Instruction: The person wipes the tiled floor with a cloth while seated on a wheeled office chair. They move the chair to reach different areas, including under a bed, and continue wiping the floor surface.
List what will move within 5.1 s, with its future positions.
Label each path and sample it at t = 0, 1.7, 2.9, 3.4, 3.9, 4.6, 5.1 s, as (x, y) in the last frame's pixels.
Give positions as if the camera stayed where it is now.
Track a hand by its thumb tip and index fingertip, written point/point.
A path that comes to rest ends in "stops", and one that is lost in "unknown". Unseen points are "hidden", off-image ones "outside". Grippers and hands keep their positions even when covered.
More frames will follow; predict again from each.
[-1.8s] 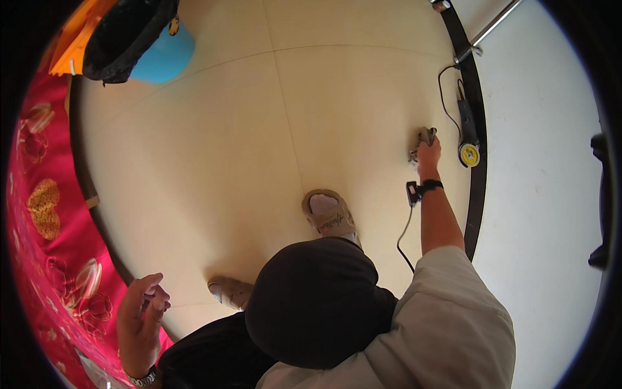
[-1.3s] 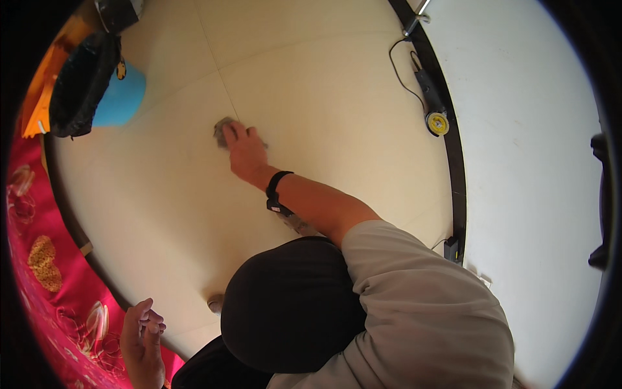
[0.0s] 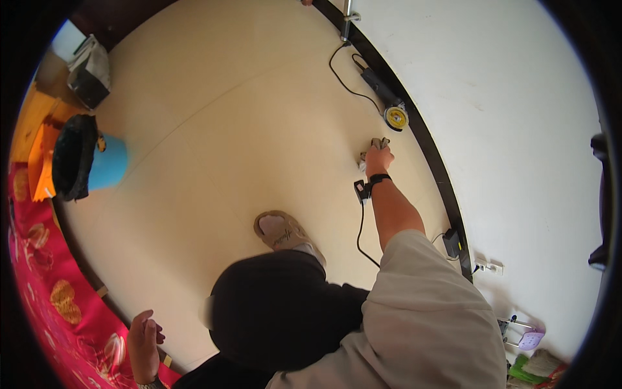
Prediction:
grey cleaning cloth: (373, 152) (205, 205) (139, 179) (114, 222) (97, 209) (99, 255) (163, 228)
left hand: (150, 320)/(151, 315) (155, 351)/(151, 336) outside/(210, 381) outside (131, 377)/(106, 380) (130, 379)/(106, 381) (124, 375)/(104, 378)
right hand: (372, 145)/(378, 144) (201, 218)/(188, 207) (119, 181)/(117, 169) (106, 228)/(103, 220) (96, 208)/(93, 207) (104, 257)/(104, 266) (171, 230)/(172, 239)

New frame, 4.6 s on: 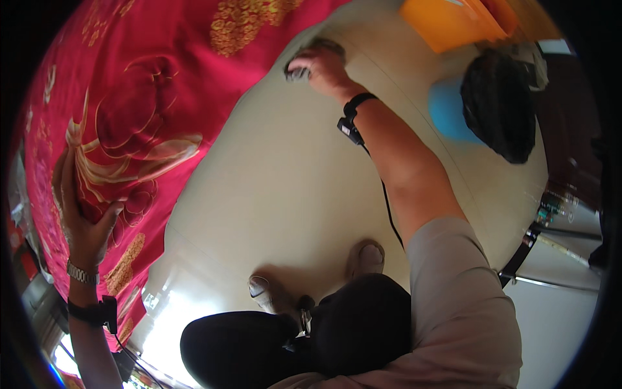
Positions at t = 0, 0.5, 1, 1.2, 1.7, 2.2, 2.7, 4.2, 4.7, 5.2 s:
grey cleaning cloth: (313, 58) (398, 200) (402, 107) (377, 80) (305, 165) (388, 174) (383, 119) (348, 95) (310, 100) (223, 143)
left hand: (116, 199)/(70, 150) (113, 181)/(73, 142) (113, 183)/(73, 142) (116, 186)/(74, 145) (110, 182)/(74, 143) (107, 178)/(72, 141) (103, 184)/(70, 146) (101, 236)/(56, 189) (107, 262)/(74, 243) (112, 270)/(73, 245)
right hand: (311, 69)/(294, 67) (395, 210)/(388, 214) (410, 114)/(404, 99) (377, 87)/(379, 76) (309, 178)/(295, 183) (396, 171)/(386, 172) (395, 124)/(380, 113) (354, 97)/(340, 70) (307, 113)/(320, 102) (183, 151)/(184, 134)

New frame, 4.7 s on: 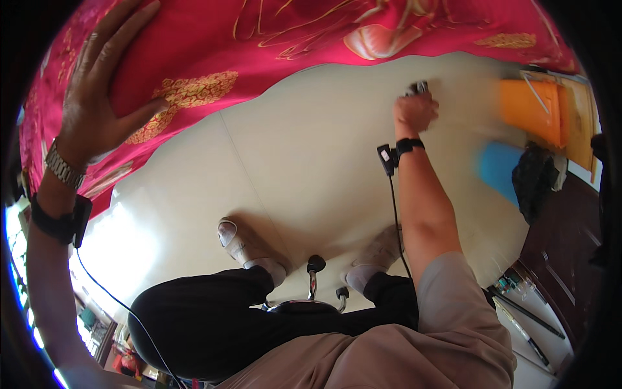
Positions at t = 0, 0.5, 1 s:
grey cleaning cloth: (418, 91) (333, 69) (287, 106)
left hand: (150, 87)/(154, 6) (153, 101)/(147, 9) (160, 95)/(157, 2)
right hand: (410, 99)/(422, 98) (287, 49)/(299, 36) (286, 113)/(269, 104)

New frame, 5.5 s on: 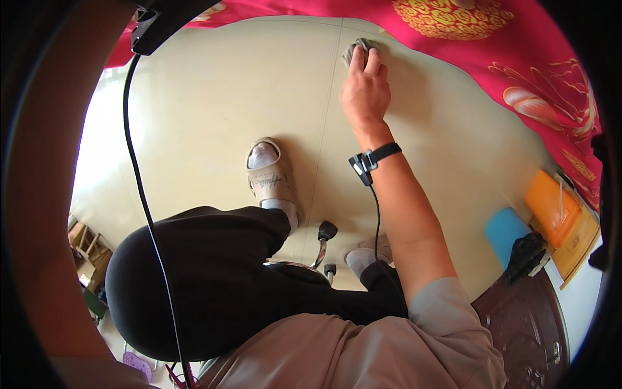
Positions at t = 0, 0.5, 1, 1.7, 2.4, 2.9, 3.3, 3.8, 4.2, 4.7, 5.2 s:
grey cleaning cloth: (359, 53) (306, 39) (367, 183) (439, 205) (372, 189) (163, 141) (112, 199) (118, 184) (129, 121) (166, 42) (235, 20)
right hand: (357, 73)/(360, 47) (316, 40)/(300, 40) (366, 190)/(356, 194) (453, 213)/(456, 181) (392, 193)/(380, 162) (406, 163)/(395, 128) (529, 226)/(528, 182) (524, 240)/(527, 212) (475, 212)/(472, 192) (465, 228)/(461, 208) (476, 288)/(479, 270)

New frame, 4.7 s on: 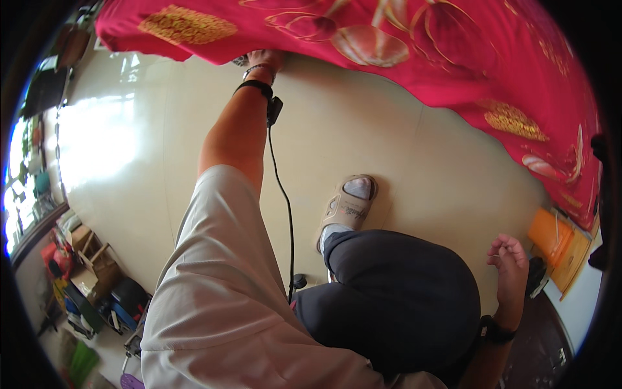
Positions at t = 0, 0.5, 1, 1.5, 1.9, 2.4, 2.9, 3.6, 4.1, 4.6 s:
grey cleaning cloth: (243, 59) (333, 64) (392, 85) (427, 117) (432, 196) (373, 140) (278, 75) (427, 186) (320, 83) (403, 119)
left hand: (280, 46)/(275, 37) (375, 66)/(372, 55) (428, 103)/(424, 86) (426, 139)/(434, 123) (435, 199)/(430, 197) (331, 82)/(362, 95) (287, 78)/(268, 67) (419, 178)/(431, 170) (326, 54)/(316, 41) (419, 102)/(422, 88)
right hand: (503, 250)/(500, 237) (510, 289)/(511, 276) (506, 298)/(507, 288) (505, 300)/(507, 290) (502, 303)/(503, 293) (503, 295)/(503, 286) (500, 288)/(500, 279) (497, 298)/(496, 289) stops

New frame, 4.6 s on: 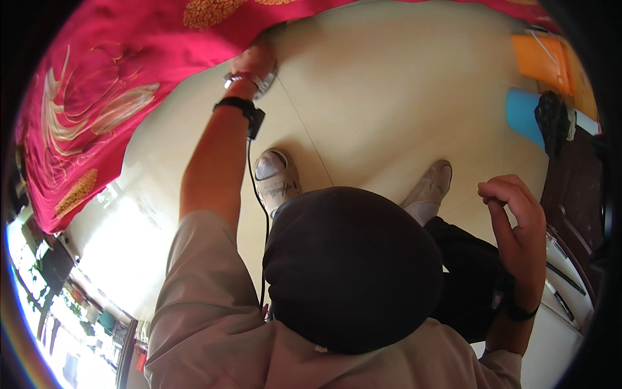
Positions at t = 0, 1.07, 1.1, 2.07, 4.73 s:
grey cleaning cloth: (259, 76) (352, 130) stops
red floral bedspread: (107, 78) (131, 4) (131, 2) hidden hidden
left hand: (272, 42)/(267, 29) (197, 46)/(220, 40) (188, 44)/(215, 39) unknown
right hand: (496, 203)/(487, 189) (500, 272)/(503, 264) (499, 275)/(503, 267) (506, 249)/(505, 235) (459, 181)/(464, 187)

